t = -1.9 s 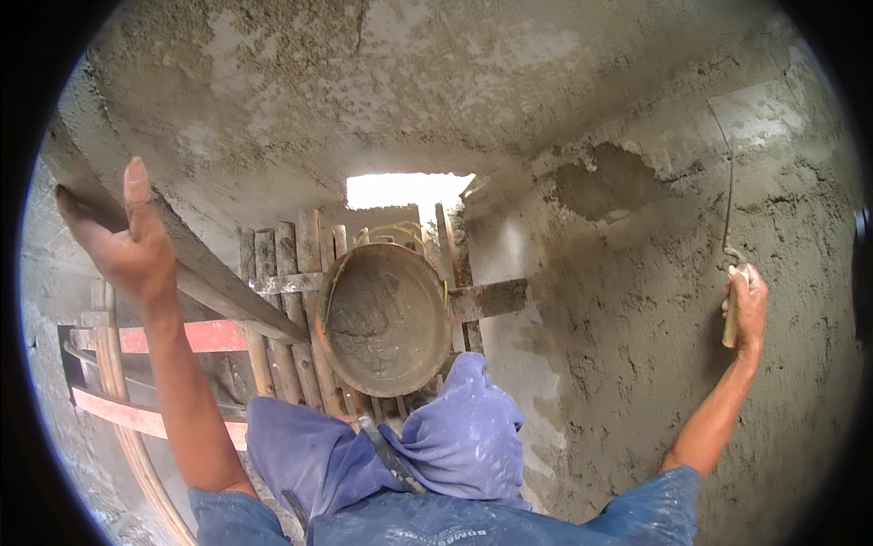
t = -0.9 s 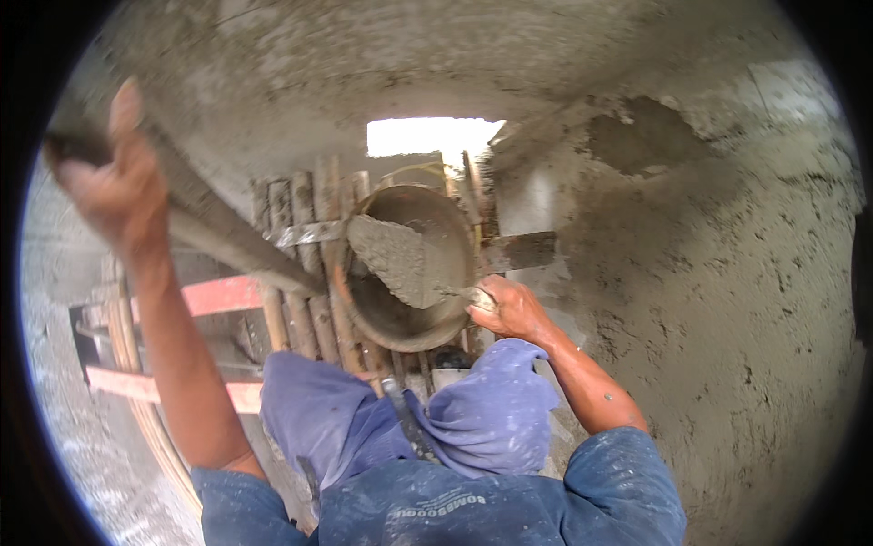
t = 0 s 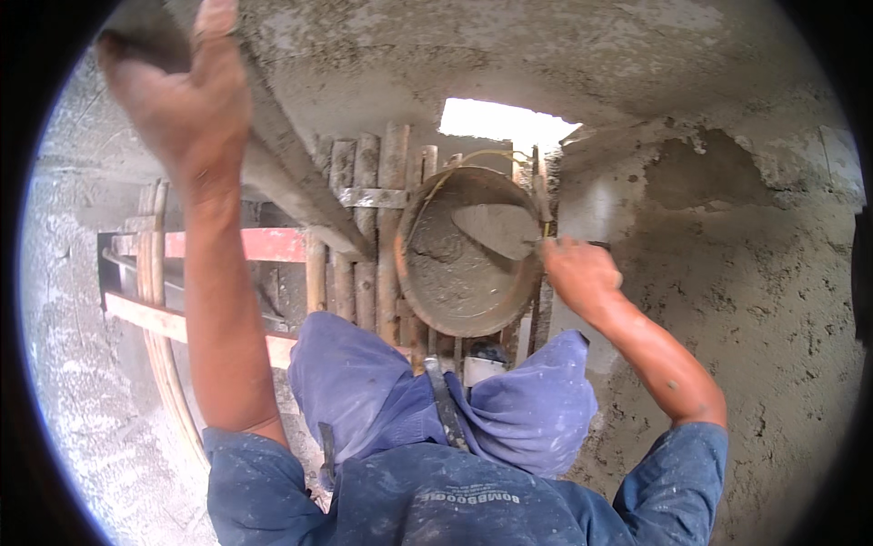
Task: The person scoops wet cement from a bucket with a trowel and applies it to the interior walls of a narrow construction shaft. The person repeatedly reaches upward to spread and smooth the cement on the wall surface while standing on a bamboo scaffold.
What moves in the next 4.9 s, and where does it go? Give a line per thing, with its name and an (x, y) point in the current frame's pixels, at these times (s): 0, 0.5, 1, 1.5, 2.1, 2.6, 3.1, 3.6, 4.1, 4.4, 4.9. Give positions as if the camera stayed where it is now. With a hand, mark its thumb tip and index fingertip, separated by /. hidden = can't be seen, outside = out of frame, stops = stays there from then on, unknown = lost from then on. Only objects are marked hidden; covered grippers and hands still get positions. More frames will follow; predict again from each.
steel trowel with wooden handle: (516, 236) (479, 263) (770, 206) (478, 261) (558, 233) (621, 213) (469, 281) (625, 236) (679, 235) (533, 225) (480, 276)
right hand: (558, 271)/(562, 261) (530, 309)/(535, 292) (766, 224)/(761, 224) (514, 283)/(513, 273) (588, 255)/(588, 251) (659, 265)/(665, 244) (518, 319)/(520, 308) (644, 271)/(641, 260) (695, 287)/(699, 279) (567, 257)/(568, 245) (530, 316)/(532, 302)

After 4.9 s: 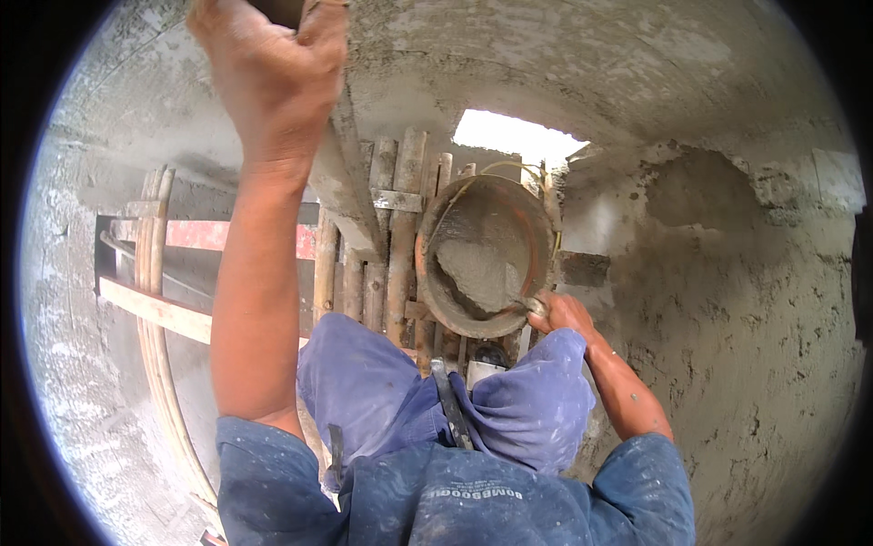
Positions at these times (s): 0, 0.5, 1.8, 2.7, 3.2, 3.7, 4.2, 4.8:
steel trowel with wooden handle: (491, 281) (677, 186) (497, 268) (728, 197) (502, 287) (505, 262) (778, 266) (689, 246)
right hand: (537, 320)/(539, 308) (693, 250)/(687, 239) (538, 311)/(543, 297) (757, 270)/(762, 254) (528, 298)/(532, 286) (541, 309)/(546, 292) (782, 289)/(776, 288) (686, 270)/(694, 273)

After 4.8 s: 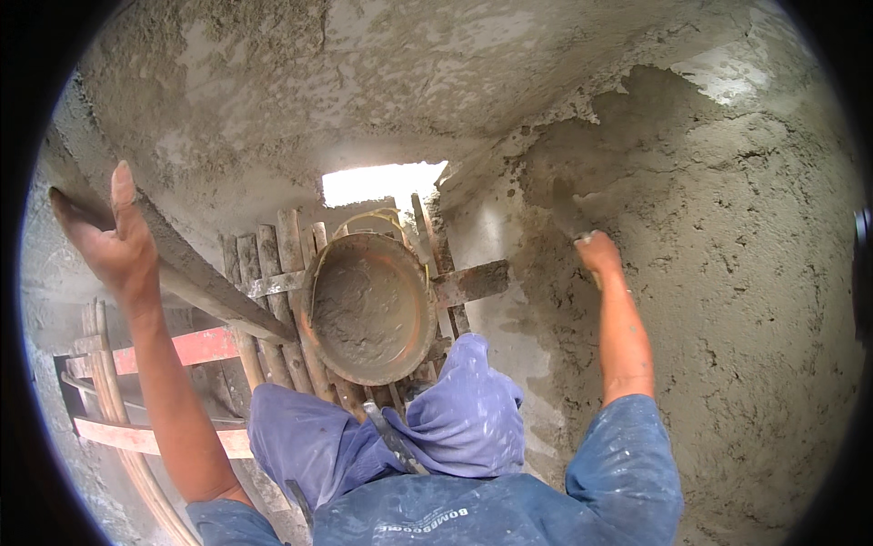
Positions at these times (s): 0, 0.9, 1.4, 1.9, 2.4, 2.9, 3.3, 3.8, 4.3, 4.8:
steel trowel with wooden handle: (573, 218) (725, 113) (668, 194) (386, 281) (386, 318) (615, 130) (637, 161) (390, 317) (387, 288) (765, 152)
left hand: (127, 163)/(59, 185) (122, 174)/(62, 196) (122, 175)/(60, 193) (133, 152)/(62, 169) (150, 158)/(67, 171) (122, 169)/(59, 188) (123, 174)/(63, 186) (132, 152)/(60, 171) (130, 170)/(66, 187) (120, 185)/(62, 201)
right hand: (577, 242)/(589, 241) (760, 184)/(744, 164) (681, 223)/(670, 223) (410, 295)/(409, 288) (431, 350)/(433, 334) (640, 192)/(629, 172) (674, 222)/(677, 208) (413, 332)/(415, 321) (452, 324)/(456, 304) (773, 171)/(761, 171)

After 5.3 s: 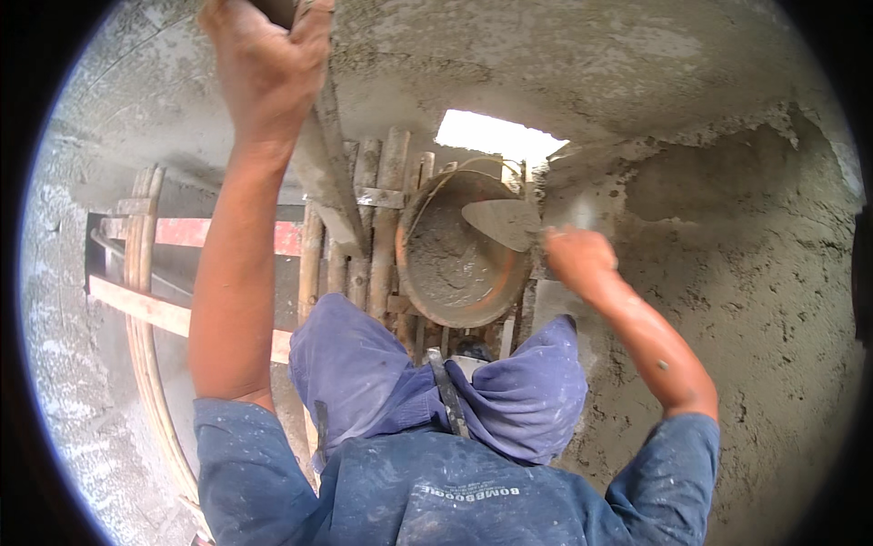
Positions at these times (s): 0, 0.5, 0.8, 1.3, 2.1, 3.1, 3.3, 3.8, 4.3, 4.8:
steel trowel with wooden handle: (521, 228) (468, 270) (525, 218) (855, 297) (477, 274) (552, 225) (462, 247) (574, 239) (707, 198) (468, 285)
left hand: outside outside outside (275, 3)/(163, 13) outside outside outside outside outside (270, 207)/(218, 206)
right hand: (559, 254)/(561, 244) (515, 302)/(519, 290) (581, 279)/(591, 258) (840, 321)/(835, 316) (526, 308)/(532, 295) (603, 265)/(607, 250) (483, 272)/(481, 266) (604, 293)/(606, 286) (715, 264)/(716, 264) (492, 304)/(499, 293)

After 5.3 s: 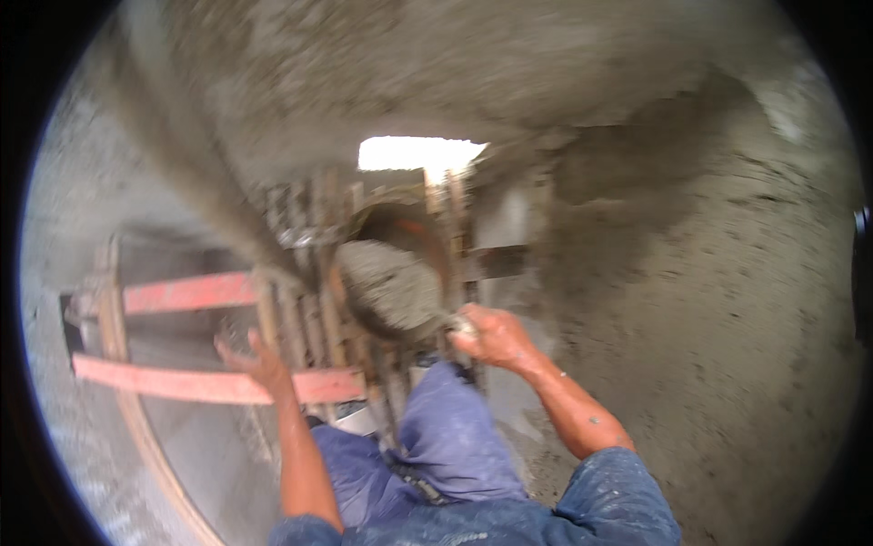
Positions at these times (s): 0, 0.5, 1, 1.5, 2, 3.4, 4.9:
steel trowel with wooden handle: (406, 293) (822, 172) (711, 375) (509, 298) (475, 260) (689, 297) (848, 192)
cement-coated bucket: (393, 270) (393, 270) (393, 270) (393, 270) (402, 274) (697, 356) (722, 338)
left hand: (250, 335)/(216, 341) (289, 487)/(256, 476) (308, 499)/(292, 483) (316, 370)/(297, 357) (357, 281)/(333, 281) (513, 502)/(514, 529) (568, 488)/(529, 514)
right hand: (461, 338)/(465, 319) (838, 231)/(823, 225) (722, 424)/(716, 420) (498, 327)/(499, 332) (468, 283)/(469, 285) (718, 340)/(716, 327) unknown

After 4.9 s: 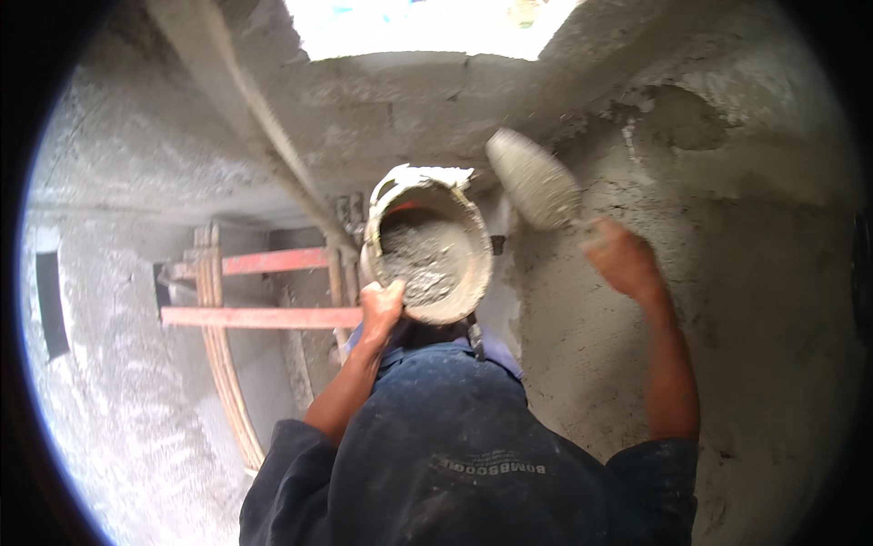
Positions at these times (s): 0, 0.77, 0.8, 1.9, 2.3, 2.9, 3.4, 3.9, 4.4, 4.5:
steel trowel with wooden handle: (551, 195) (452, 263) (454, 258) (451, 265) (456, 243) (812, 141) (452, 273) (467, 208) (630, 208) (537, 238)
right hand: (597, 244)/(607, 233) (484, 304)/(492, 291) (488, 300)/(497, 286) (475, 280)/(483, 271) (495, 283)/(502, 270) (798, 158)/(789, 169) (472, 289)/(484, 282) (516, 250)/(521, 243) (633, 234)/(635, 239) (566, 268)/(573, 264)

